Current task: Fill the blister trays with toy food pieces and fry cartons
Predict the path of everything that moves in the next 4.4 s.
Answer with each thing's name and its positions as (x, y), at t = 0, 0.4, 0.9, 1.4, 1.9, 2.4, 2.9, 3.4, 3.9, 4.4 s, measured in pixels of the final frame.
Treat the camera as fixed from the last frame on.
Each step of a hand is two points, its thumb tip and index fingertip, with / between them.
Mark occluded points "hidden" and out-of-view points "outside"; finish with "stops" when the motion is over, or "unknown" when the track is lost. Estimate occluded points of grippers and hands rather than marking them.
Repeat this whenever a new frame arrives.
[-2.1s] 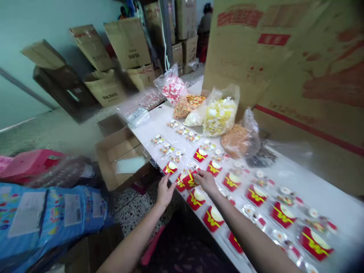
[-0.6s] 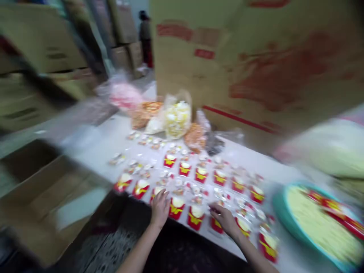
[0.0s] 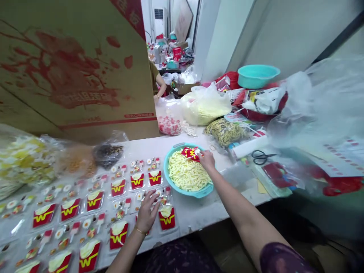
red fry carton with yellow W: (196, 155) (186, 173) (168, 183) (171, 179) (185, 175) (184, 175) (186, 174) (185, 174) (176, 177) (180, 176)
left hand: (158, 201)/(161, 194) (185, 197)/(178, 178) (173, 189)/(165, 174) (176, 185)/(167, 169) (188, 182)/(184, 166) (187, 181)/(183, 167) (189, 180)/(185, 168) (191, 181)/(184, 169) (182, 183)/(173, 171) (184, 183)/(177, 170)
right hand: (200, 153)/(200, 153) (192, 175)/(191, 179) (185, 174)/(182, 163) (195, 171)/(191, 165) (193, 173)/(189, 161) (189, 175)/(186, 169) (187, 173)/(185, 175) (190, 175)/(186, 174) (198, 180)/(194, 173) (197, 170)/(196, 172)

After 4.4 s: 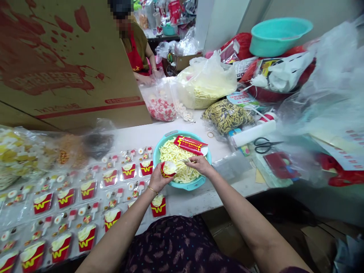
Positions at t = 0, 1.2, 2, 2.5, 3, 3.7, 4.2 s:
red fry carton with yellow W: (168, 170) (174, 171) (163, 180) (66, 231) outside (8, 216) (17, 215)
left hand: (173, 177)/(165, 163) (172, 167)/(170, 163) (164, 179)/(164, 172) (69, 228)/(58, 218) (23, 232)/(17, 224) (9, 227)/(10, 218) (10, 224)/(15, 218)
right hand: (186, 163)/(186, 165) (181, 167)/(175, 165) (161, 179)/(161, 183) (59, 227)/(68, 228) outside (10, 222)/(9, 222) (23, 220)/(23, 219)

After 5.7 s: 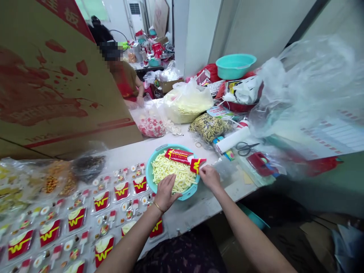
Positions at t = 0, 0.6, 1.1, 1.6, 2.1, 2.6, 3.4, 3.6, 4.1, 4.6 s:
red fry carton with yellow W: (197, 165) (149, 201) (147, 196) (153, 187) (158, 184) (165, 181) (168, 180) (167, 179) (167, 181) (166, 184)
left hand: (181, 194)/(178, 176) (154, 208)/(145, 190) (152, 203)/(142, 186) (159, 194)/(151, 177) (164, 191)/(156, 174) (170, 187)/(163, 172) (173, 185)/(165, 173) (173, 186)/(165, 173) (173, 188)/(164, 175) (172, 189)/(167, 177)
right hand: (199, 171)/(199, 176) (188, 184)/(185, 173) (178, 180)/(173, 169) (178, 175)/(173, 170) (181, 175)/(176, 170) (170, 177)/(165, 173) (171, 178)/(166, 176) (171, 176)/(166, 174) (173, 175)/(169, 174) (168, 186)/(167, 191)

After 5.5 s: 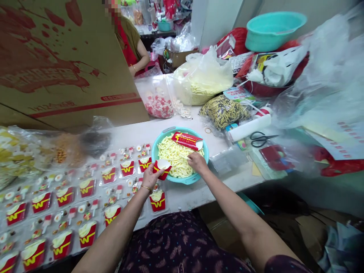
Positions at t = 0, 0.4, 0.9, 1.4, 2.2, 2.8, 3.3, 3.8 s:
red fry carton with yellow W: (162, 169) (164, 170) (172, 168) (173, 169) (165, 168) (168, 170) (173, 170) (175, 173)
left hand: (164, 168)/(160, 162) (167, 168)/(163, 162) (177, 169)/(174, 161) (176, 168)/(173, 161) (168, 166)/(166, 160) (169, 171)/(167, 163) (175, 170)/(173, 161) (177, 171)/(176, 163)
right hand: (189, 160)/(188, 159) (189, 160)/(189, 161) (177, 163)/(175, 159) (177, 163)/(172, 164) (189, 166)/(188, 168) (185, 161)/(185, 162) (177, 162)/(176, 161) (175, 169)/(170, 173)

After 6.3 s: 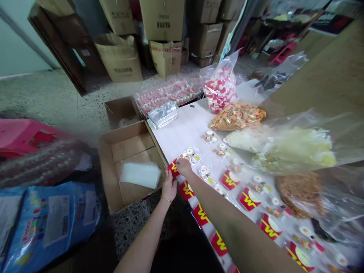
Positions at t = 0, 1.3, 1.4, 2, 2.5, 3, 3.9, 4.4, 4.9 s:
red fry carton with yellow W: (175, 168) hidden hidden hidden hidden hidden hidden outside outside

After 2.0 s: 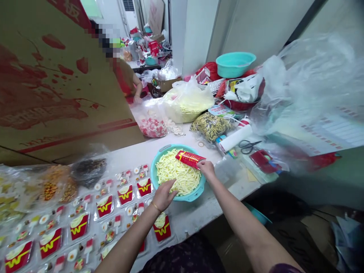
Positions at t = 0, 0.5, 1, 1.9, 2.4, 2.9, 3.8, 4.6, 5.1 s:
red fry carton with yellow W: hidden (206, 172) (192, 177) (158, 199) (156, 199) (154, 198) (170, 179) stops
stack of flat red fry cartons: (190, 159) (188, 163) (182, 162) (180, 155) stops
left hand: (177, 191)/(177, 180) (194, 175)/(196, 164) (184, 186)/(182, 166) (164, 207)/(155, 189) (162, 209)/(152, 189) (162, 207)/(153, 188) (176, 186)/(170, 173) (178, 187)/(170, 175) (178, 187)/(167, 176)
right hand: (199, 163)/(197, 166) (207, 174)/(206, 178) (197, 181)/(199, 188) (179, 181)/(176, 176) (180, 180)/(176, 177) (180, 176)/(179, 174) (175, 181)/(172, 179) (176, 181)/(173, 182) (182, 177)/(179, 176)

